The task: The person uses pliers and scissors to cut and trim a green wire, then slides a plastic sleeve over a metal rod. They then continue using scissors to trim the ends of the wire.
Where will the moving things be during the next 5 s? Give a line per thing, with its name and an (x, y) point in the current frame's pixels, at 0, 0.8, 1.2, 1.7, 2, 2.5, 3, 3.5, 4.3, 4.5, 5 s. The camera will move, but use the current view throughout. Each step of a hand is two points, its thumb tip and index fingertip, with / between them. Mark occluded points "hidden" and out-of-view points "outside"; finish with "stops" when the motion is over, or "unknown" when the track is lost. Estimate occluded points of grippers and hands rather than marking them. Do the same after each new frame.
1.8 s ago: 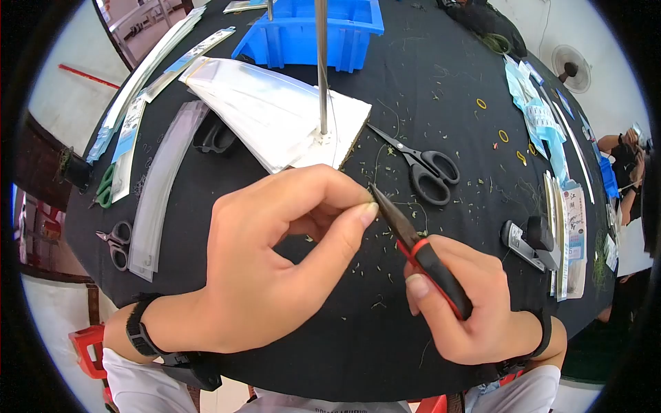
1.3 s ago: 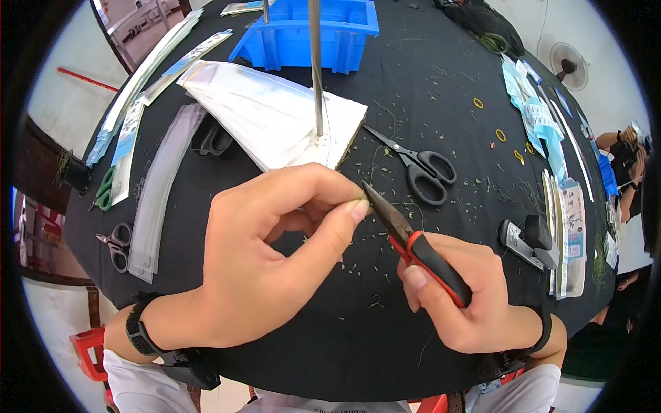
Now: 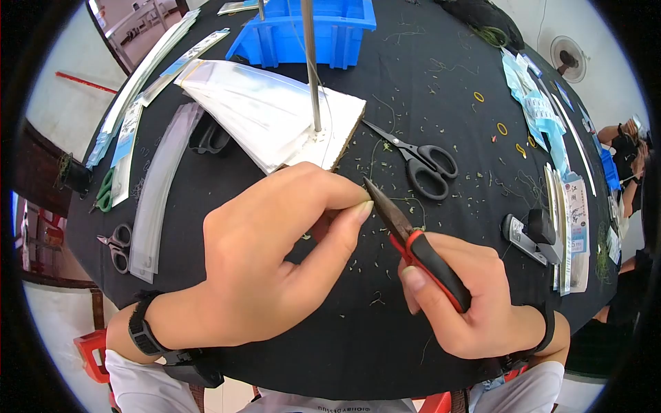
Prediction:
red and black needle-nose pliers: (410, 239) (407, 228) (412, 232) (412, 230) (418, 221) (421, 214) (422, 226) (424, 228) (408, 217) (384, 234) (406, 251)
thin green wire: (371, 196) (366, 192) (371, 192) (363, 181) (357, 174) (361, 175) (364, 181) (363, 187) (372, 192) (385, 209) (393, 234)
left hand: (340, 208)/(348, 200) (349, 201)/(351, 196) (353, 206)/(357, 197) (340, 184)/(350, 187) (332, 174)/(345, 181) (336, 175)/(350, 188) (349, 187)/(353, 188) (333, 199)/(342, 193) (337, 201)/(344, 186) (350, 219)/(356, 206) (359, 235)/(370, 225)
right hand: (410, 277)/(409, 294) (410, 264)/(411, 293) (409, 268)/(420, 292) (415, 269)/(392, 260) (406, 265)/(413, 233) (406, 257)/(418, 220) (418, 261)/(423, 251) (405, 271)/(421, 251) (405, 258)/(425, 241) (398, 261)/(414, 243) (405, 248)/(405, 236)

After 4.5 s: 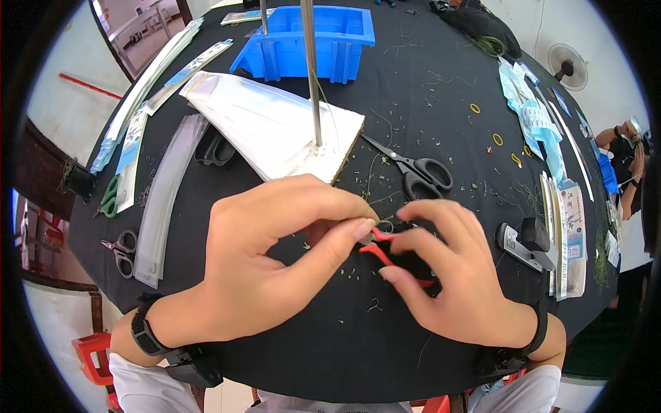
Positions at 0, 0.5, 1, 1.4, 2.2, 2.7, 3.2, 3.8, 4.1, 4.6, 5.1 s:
red and black needle-nose pliers: (380, 244) (400, 259) stops
thin green wire: (380, 221) (388, 244) (395, 255) (395, 262) (391, 261) (393, 257) (393, 262) (392, 259) (391, 258) (391, 263) (390, 257)
left hand: (348, 230)/(354, 218) (357, 245)/(366, 236) (363, 252)/(374, 243) (364, 263)/(378, 250) (358, 264)/(378, 253) (363, 261)/(374, 249) (360, 260)/(381, 251) (363, 260)/(377, 248) (359, 259)/(375, 247) (360, 265)/(375, 255) (365, 265)/(374, 249)
right hand: (394, 269)/(409, 252) (400, 257)/(399, 246) (412, 258)/(416, 246) (412, 270)/(411, 250) (412, 267)/(406, 262) (415, 263)/(411, 254) (410, 265)/(409, 257) (413, 264)/(409, 259) (412, 261)/(409, 253) (412, 268)/(406, 263) (417, 260)/(408, 253)

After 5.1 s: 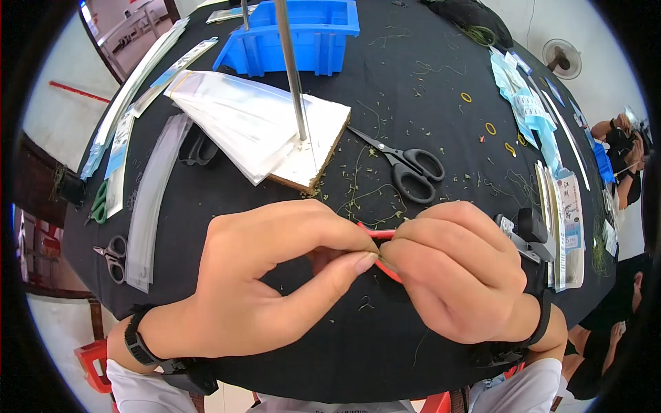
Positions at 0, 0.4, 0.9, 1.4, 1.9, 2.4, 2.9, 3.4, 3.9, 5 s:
red and black needle-nose pliers: (379, 242) (379, 242) (379, 242) (379, 242) (386, 229) (408, 210) (407, 219) (406, 224) (432, 213) (417, 225)
thin green wire: (378, 254) (380, 250) (376, 249) (367, 240) (341, 194) (334, 193) (335, 189) (339, 198) (378, 249) (382, 255)
left hand: (351, 263)/(360, 247) (340, 256)/(365, 243) (345, 256)/(355, 244) (336, 244)/(352, 236) (312, 214)/(318, 200) (311, 197)/(320, 194) (312, 200)/(322, 195) (311, 212)/(323, 207) (339, 256)/(352, 246) (345, 264)/(366, 251)
right hand: (408, 257)/(396, 249) (405, 257)/(395, 247) (402, 245)/(394, 237) (389, 261)/(395, 249) (396, 269)/(412, 247) (403, 249)/(402, 206) (399, 254)/(403, 240) (407, 260)/(402, 246) (401, 257)/(395, 236) (399, 263)/(396, 250)

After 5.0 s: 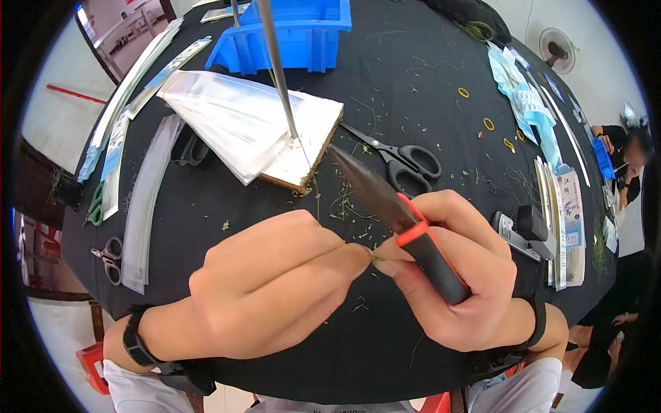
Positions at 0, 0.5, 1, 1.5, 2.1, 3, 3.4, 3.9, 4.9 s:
red and black needle-nose pliers: (410, 225) (417, 237) (429, 212) (421, 240) (398, 217) (407, 229) (431, 186) (409, 197) (364, 244)
large black scissors: (398, 155) (398, 155) (398, 155) (398, 155) (398, 155) (398, 155) (398, 155) (398, 155) (408, 167)
thin green wire: (373, 256) (371, 258) (374, 255) (362, 247) (309, 182) (319, 195) (356, 236) (366, 252) (346, 221)
left hand: (335, 265)/(355, 253) (339, 270)/(358, 245) (333, 259)/(351, 243) (331, 261)/(338, 247) (280, 192)/(289, 186) (288, 207)/(299, 193) (321, 247)/(329, 238) (337, 259)/(339, 247) (316, 232)/(319, 217)
right hand: (392, 264)/(387, 252) (394, 263)/(392, 244) (399, 260)/(394, 247) (396, 261)/(391, 232) (366, 272)/(385, 223) (373, 275)/(382, 245) (385, 253)/(381, 209) (378, 262)/(375, 243) (417, 193)/(428, 180)

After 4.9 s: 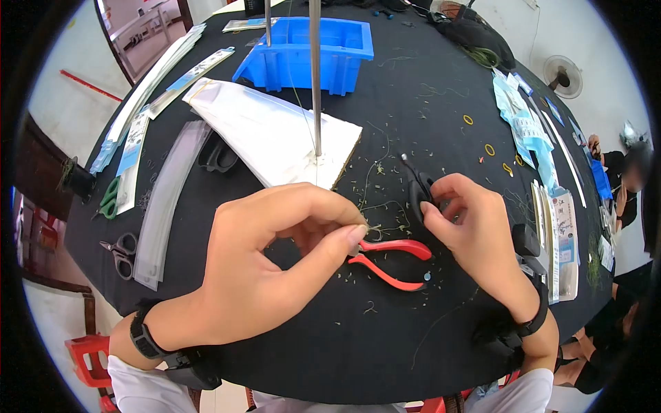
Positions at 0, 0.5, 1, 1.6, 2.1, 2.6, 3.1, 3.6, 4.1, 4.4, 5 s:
large black scissors: (418, 188) (408, 216) (397, 230) (390, 230) (390, 230) (391, 229) (422, 185) (412, 173) stops
thin green wire: (371, 229) (350, 193) (352, 197) (356, 204) (354, 204) (355, 206) (359, 208) (382, 240) (412, 14) outside outside
left hand: (347, 237)/(349, 225) (326, 196)/(328, 190) (329, 198)/(335, 193) (337, 204)/(341, 198) (335, 203)/(340, 197) (337, 204)/(339, 203) (340, 206)/(343, 204) (362, 238)/(373, 234) (278, 213)/(338, 176) (342, 260)/(357, 146) (368, 265)/(364, 130)
right hand: (424, 210)/(433, 199) (410, 295)/(402, 245) (405, 298)/(403, 256) (396, 296)/(405, 262) (395, 292)/(406, 259) (395, 284)/(407, 259) (420, 224)/(425, 214) (395, 256)/(405, 236) outside unknown

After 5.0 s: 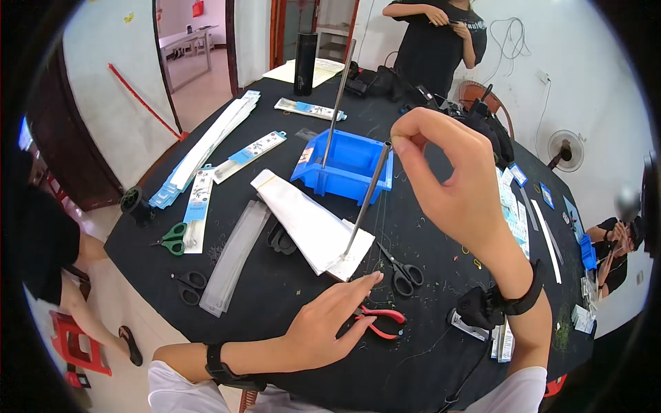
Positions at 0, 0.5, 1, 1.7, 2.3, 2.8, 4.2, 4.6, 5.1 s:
thin green wire: (386, 201) (390, 210) (369, 237) (371, 219) (364, 223) (358, 221) hidden hidden hidden
clear plastic sleeve: hidden hidden hidden hidden hidden hidden (316, 225) (361, 113) (367, 124)
left hand: (369, 320)/(377, 273) (367, 321)/(374, 274) (365, 302)/(374, 271) (402, 149)/(394, 143) (329, 235)/(330, 229) (317, 230)/(321, 226) (317, 225)/(316, 231) (346, 117)/(363, 110) (364, 122)/(371, 129)
right hand: (404, 146)/(403, 140) (394, 181)/(399, 183) (361, 248)/(355, 254) (356, 244)/(350, 259) (356, 245)/(348, 256) (349, 251)/(333, 250) (348, 245)/(335, 253) stops

